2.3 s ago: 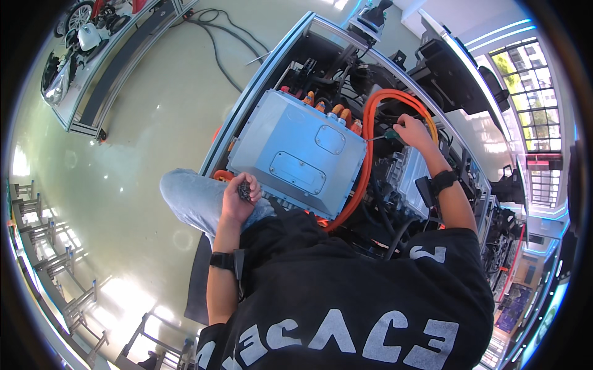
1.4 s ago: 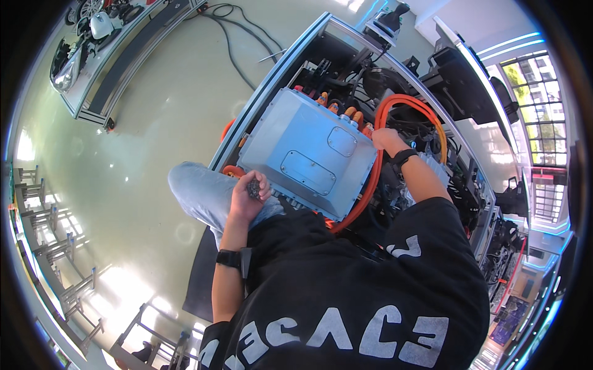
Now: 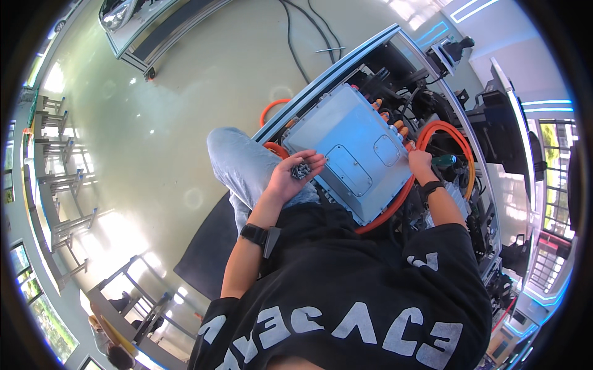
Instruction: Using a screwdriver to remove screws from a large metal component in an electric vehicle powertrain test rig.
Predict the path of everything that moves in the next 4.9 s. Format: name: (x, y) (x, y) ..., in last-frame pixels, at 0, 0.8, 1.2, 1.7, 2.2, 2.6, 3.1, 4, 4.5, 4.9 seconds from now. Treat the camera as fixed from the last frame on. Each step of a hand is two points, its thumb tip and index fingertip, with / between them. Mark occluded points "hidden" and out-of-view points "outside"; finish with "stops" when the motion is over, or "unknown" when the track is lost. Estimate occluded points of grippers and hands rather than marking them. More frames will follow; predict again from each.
green-handled screwdriver: (437, 161) (443, 168) (441, 162) (380, 165) (371, 165) (361, 186) (340, 204) (425, 193) (425, 193) (436, 179)
right hand: (414, 158)/(414, 159) (418, 163)/(418, 163) (418, 159)/(418, 159) (330, 167)/(335, 161) (316, 171)/(317, 166) (358, 130)/(348, 137) (343, 183)/(335, 187) (422, 184)/(414, 170) (422, 185)/(414, 173) (431, 177)/(429, 178)

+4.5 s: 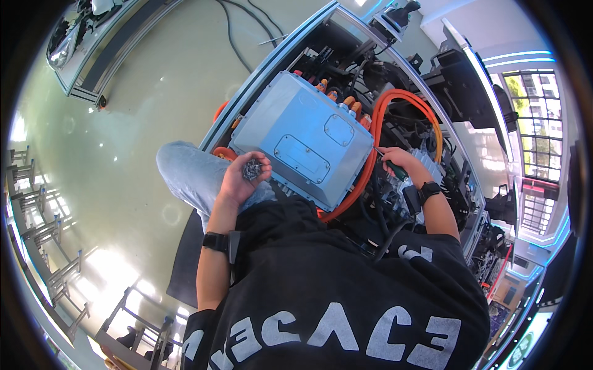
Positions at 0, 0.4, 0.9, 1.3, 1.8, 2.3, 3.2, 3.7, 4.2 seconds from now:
green-handled screwdriver: (391, 165) (400, 149) (397, 147) (398, 149) (395, 151) (391, 140) (397, 146) (398, 144) (394, 147)
right hand: (385, 158)/(375, 146) (393, 148)/(392, 149) (404, 144)/(403, 146) (396, 146)/(399, 151) (396, 150)/(401, 154) (392, 134)/(399, 135) (404, 138)/(408, 146) (405, 139)/(411, 143) (403, 153)/(399, 139)

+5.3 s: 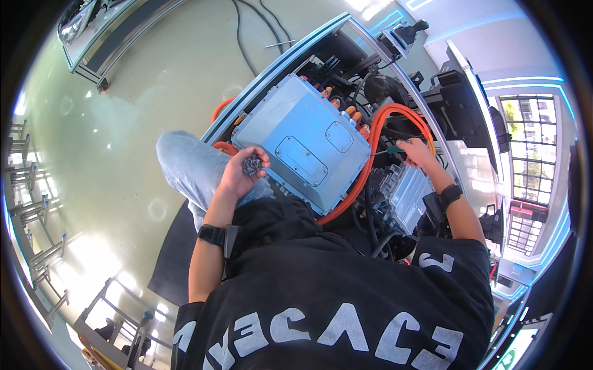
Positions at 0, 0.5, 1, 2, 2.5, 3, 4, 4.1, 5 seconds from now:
right hand: (399, 142)/(405, 151) (399, 149)/(401, 141) (402, 157)/(401, 148) (393, 161)/(393, 160) (397, 155)/(399, 158) (390, 161)/(395, 155) (402, 151)/(405, 159) (402, 151)/(405, 161) (398, 163)/(393, 156)

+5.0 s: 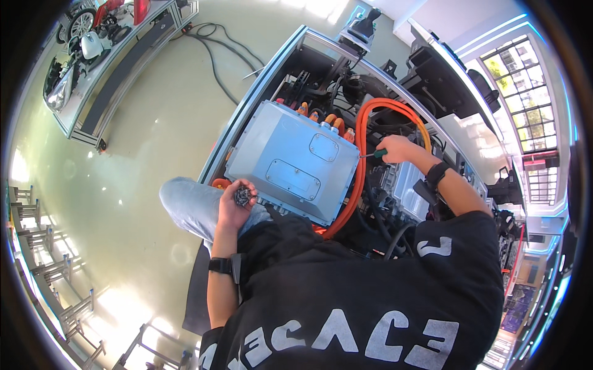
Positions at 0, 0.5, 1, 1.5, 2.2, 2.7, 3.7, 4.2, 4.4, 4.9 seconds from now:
green-handled screwdriver: (379, 154) (381, 156) (341, 166) (329, 176) (385, 146) (383, 147) (384, 151) (380, 149) stops
right hand: (387, 156)/(382, 151) (389, 146)/(399, 155) (353, 165)/(355, 143) (340, 179)/(340, 170) (376, 146)/(374, 146) (374, 147)/(373, 147) (395, 141)/(395, 141) (387, 148)/(386, 139) (387, 139)/(392, 141) (388, 132)/(395, 139)

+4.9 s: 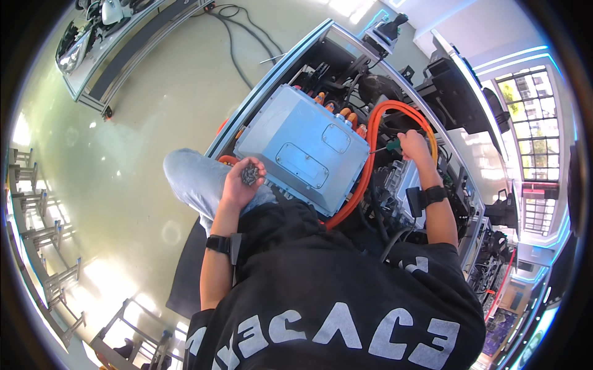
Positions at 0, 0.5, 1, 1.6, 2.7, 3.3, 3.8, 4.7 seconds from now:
right hand: (402, 133)/(408, 142) (396, 140)/(397, 131) (397, 138)/(402, 132) (400, 141)/(406, 136) (400, 146)/(405, 140) (397, 140)/(403, 136) (400, 141)/(404, 135) (364, 191)/(361, 190)

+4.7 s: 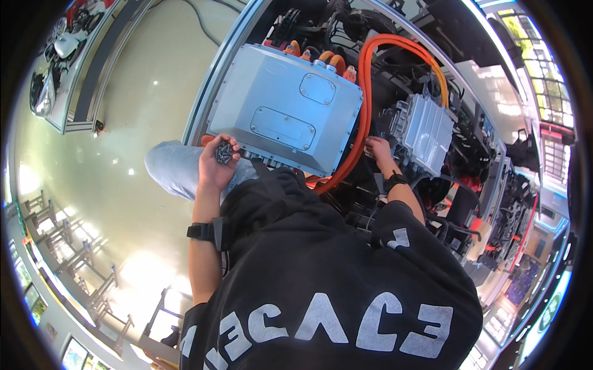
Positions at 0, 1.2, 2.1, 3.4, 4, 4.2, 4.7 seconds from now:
left hand: (220, 136)/(228, 138) (278, 123)/(276, 136) (329, 124)/(313, 136) (346, 122)/(332, 130) (221, 124)/(218, 139) (227, 118)/(223, 135) (219, 117)/(218, 135)
right hand: (367, 141)/(364, 141) (335, 192)/(333, 191) unknown

